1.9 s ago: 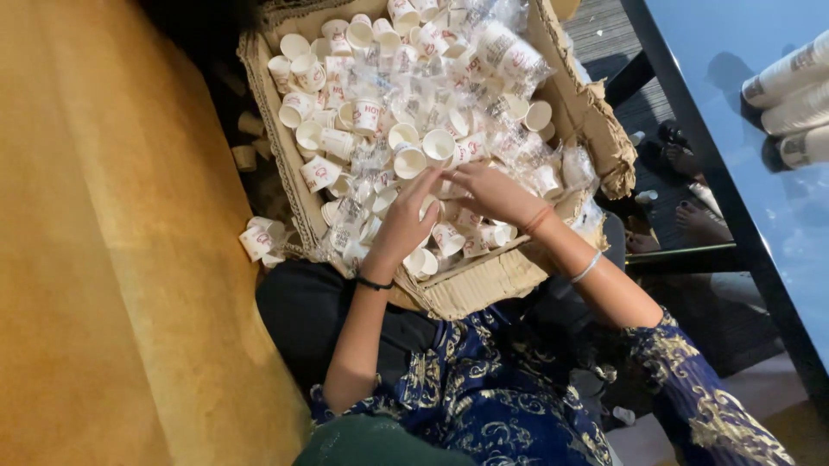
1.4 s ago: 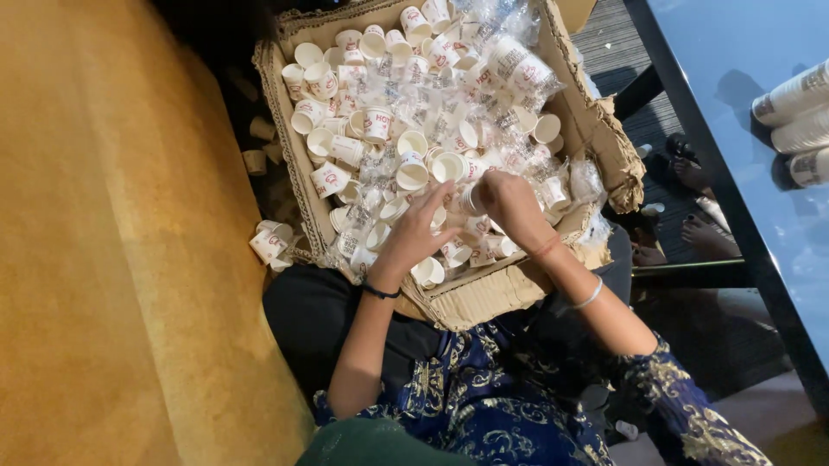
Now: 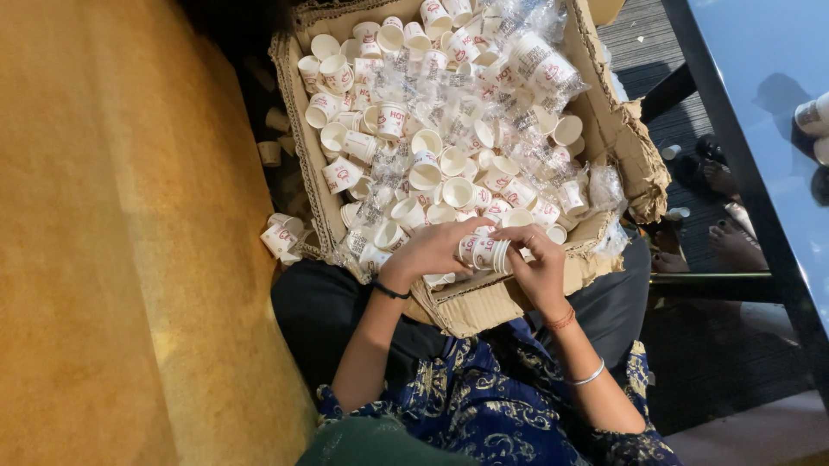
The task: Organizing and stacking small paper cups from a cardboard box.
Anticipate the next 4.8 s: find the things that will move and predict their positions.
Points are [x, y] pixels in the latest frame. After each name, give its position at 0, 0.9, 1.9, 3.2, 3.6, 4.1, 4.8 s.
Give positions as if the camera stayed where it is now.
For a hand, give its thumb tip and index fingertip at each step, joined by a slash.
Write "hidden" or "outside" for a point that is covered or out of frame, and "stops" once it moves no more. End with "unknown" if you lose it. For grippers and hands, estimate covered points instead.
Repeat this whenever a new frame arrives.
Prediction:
main stack of white paper cups: [479, 251] [466, 236] [473, 242] [472, 251] [470, 251] [467, 248] [463, 250]
white paper cup with red print: hidden [507, 243] [518, 242] [485, 252] hidden hidden hidden
left hand: [471, 274]/[490, 222] [471, 257]/[476, 214] [479, 265]/[480, 221] [474, 276]/[475, 233] [474, 275]/[469, 237] [473, 271]/[472, 229] [471, 272]/[475, 237]
right hand: [510, 246]/[501, 236] [522, 237]/[525, 233] [519, 242]/[524, 222] [491, 238]/[494, 230] [468, 187]/[480, 184] [481, 176]/[484, 175] [517, 257]/[515, 239]

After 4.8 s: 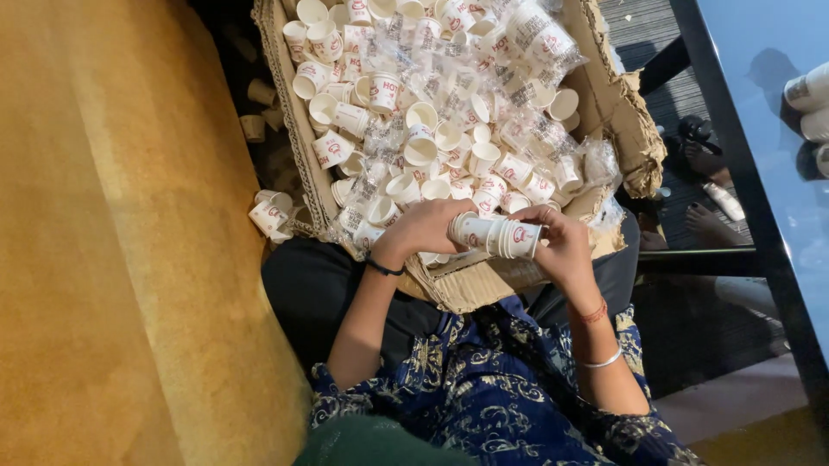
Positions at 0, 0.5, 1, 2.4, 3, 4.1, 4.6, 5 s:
main stack of white paper cups: [462, 229] [461, 230] [463, 226] [462, 225] [462, 222] [467, 216] [459, 186] [452, 181]
left hand: [470, 252]/[474, 217] [461, 249]/[475, 218] [463, 244]/[476, 212] [461, 244]/[474, 211] [467, 246]/[471, 208] [468, 243]/[478, 196] [466, 208]/[459, 165] [455, 199]/[449, 156]
right hand: [518, 238]/[516, 219] [512, 246]/[510, 219] [509, 250]/[502, 223] [527, 242]/[534, 246] [519, 237]/[517, 218] [530, 217]/[538, 200] [491, 206]/[485, 192] [475, 234]/[468, 226]

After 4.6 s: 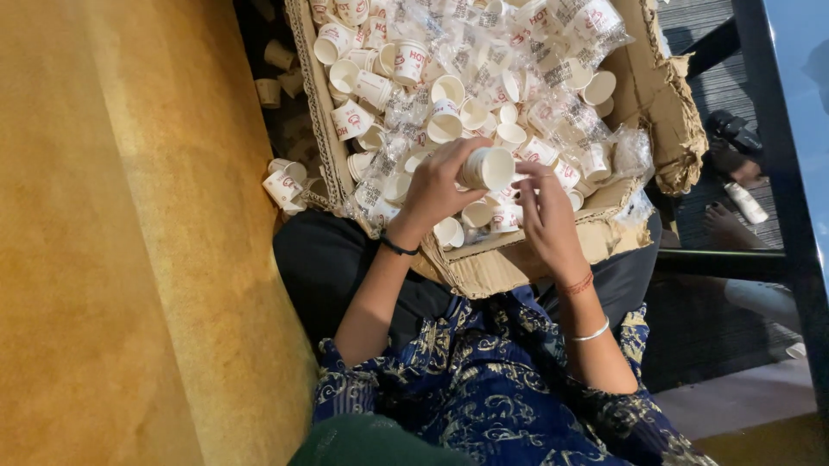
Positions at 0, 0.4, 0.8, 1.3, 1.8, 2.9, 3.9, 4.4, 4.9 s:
main stack of white paper cups: [486, 168] [480, 162] [480, 167] [493, 194] [495, 183] [491, 186] [495, 194] [495, 202] [488, 178]
white paper cup with red print: [477, 212] [477, 212] [521, 174] [508, 196] hidden hidden hidden hidden hidden
white paper cup with red print: hidden hidden hidden hidden [540, 190] [546, 157] hidden hidden hidden
white paper cup with red print: hidden hidden hidden hidden hidden hidden [538, 155] [534, 158] [525, 166]
left hand: [490, 192]/[488, 146] [480, 182]/[480, 135] [483, 185]/[479, 139] [492, 208]/[501, 167] [497, 209]/[510, 147] [493, 208]/[497, 160] [493, 222]/[516, 165] [492, 227]/[515, 178] [497, 207]/[497, 146]
right hand: [517, 191]/[511, 176] [495, 219]/[489, 211] [539, 185]/[535, 169] [527, 202]/[513, 184] [548, 190]/[562, 183] [561, 172]/[554, 163] [539, 191]/[528, 169] [549, 168]/[552, 163] [542, 180]/[561, 167]

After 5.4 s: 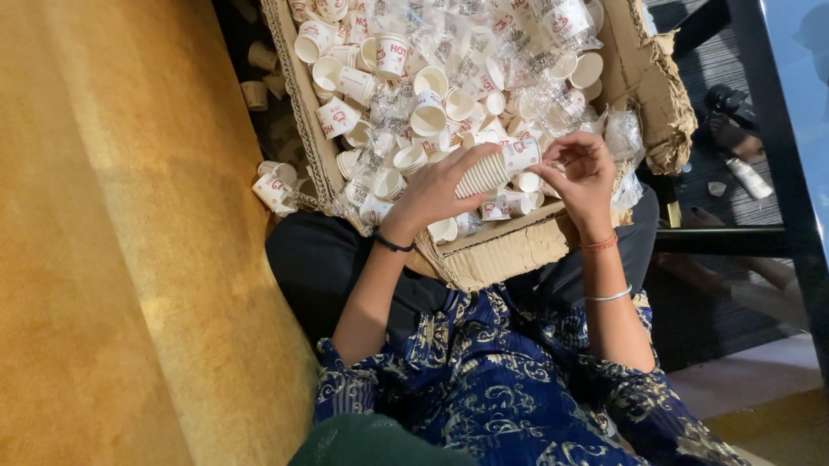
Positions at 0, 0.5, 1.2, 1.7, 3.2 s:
main stack of white paper cups: [481, 175] [489, 186] [489, 188] [488, 191] [487, 199]
short stack of nested paper cups: hidden hidden [555, 137] [590, 182] [543, 217]
left hand: [487, 198]/[499, 145] [483, 211]/[508, 146] [478, 208]/[509, 156] [468, 205]/[509, 165] [465, 210]/[513, 174]
right hand: [533, 170]/[556, 143] [549, 161]/[546, 161] [557, 150]/[557, 144] [603, 174]/[625, 165] [573, 212]/[562, 198]

